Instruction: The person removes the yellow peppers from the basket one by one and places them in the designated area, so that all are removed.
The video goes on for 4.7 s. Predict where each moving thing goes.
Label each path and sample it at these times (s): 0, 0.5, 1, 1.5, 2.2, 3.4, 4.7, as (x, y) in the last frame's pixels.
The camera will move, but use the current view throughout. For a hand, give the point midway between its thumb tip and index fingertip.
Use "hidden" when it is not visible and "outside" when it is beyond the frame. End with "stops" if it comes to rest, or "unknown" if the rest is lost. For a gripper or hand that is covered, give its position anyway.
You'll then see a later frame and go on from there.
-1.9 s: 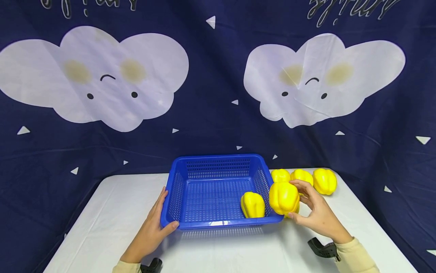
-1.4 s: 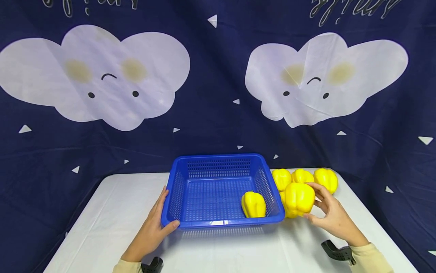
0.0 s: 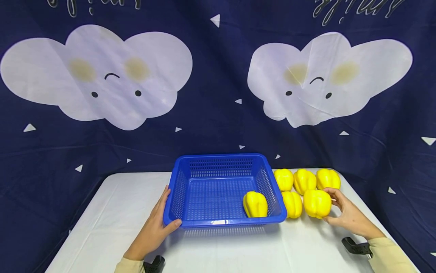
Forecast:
right hand: (323, 205) (322, 206) (320, 207) (320, 205) (328, 198) (292, 182) (253, 183)

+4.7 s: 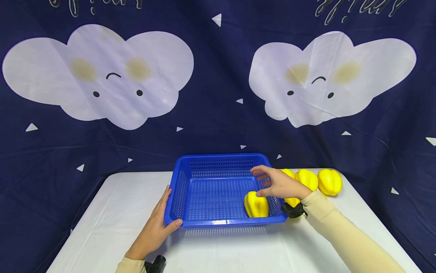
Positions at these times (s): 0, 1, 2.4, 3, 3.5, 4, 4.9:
yellow bell pepper: (256, 205) (255, 204) (247, 196) (249, 191) (254, 189) (264, 188) (289, 186)
right hand: (254, 183) (249, 205) (246, 199) (248, 193) (254, 190) (264, 189) (294, 186)

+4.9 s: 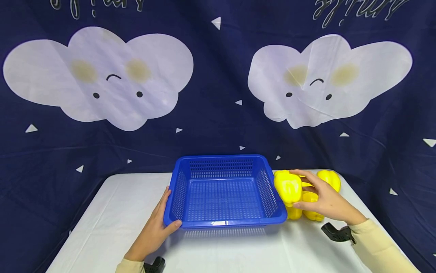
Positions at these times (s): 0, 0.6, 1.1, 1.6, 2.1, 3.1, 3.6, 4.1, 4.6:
yellow bell pepper: (288, 187) (301, 191) (314, 196) (325, 198) (334, 199) (343, 200) (342, 202) (341, 205) (341, 206)
right hand: (293, 187) (306, 190) (318, 197) (331, 200) (340, 201) (348, 200) (347, 200) (347, 205) (347, 206)

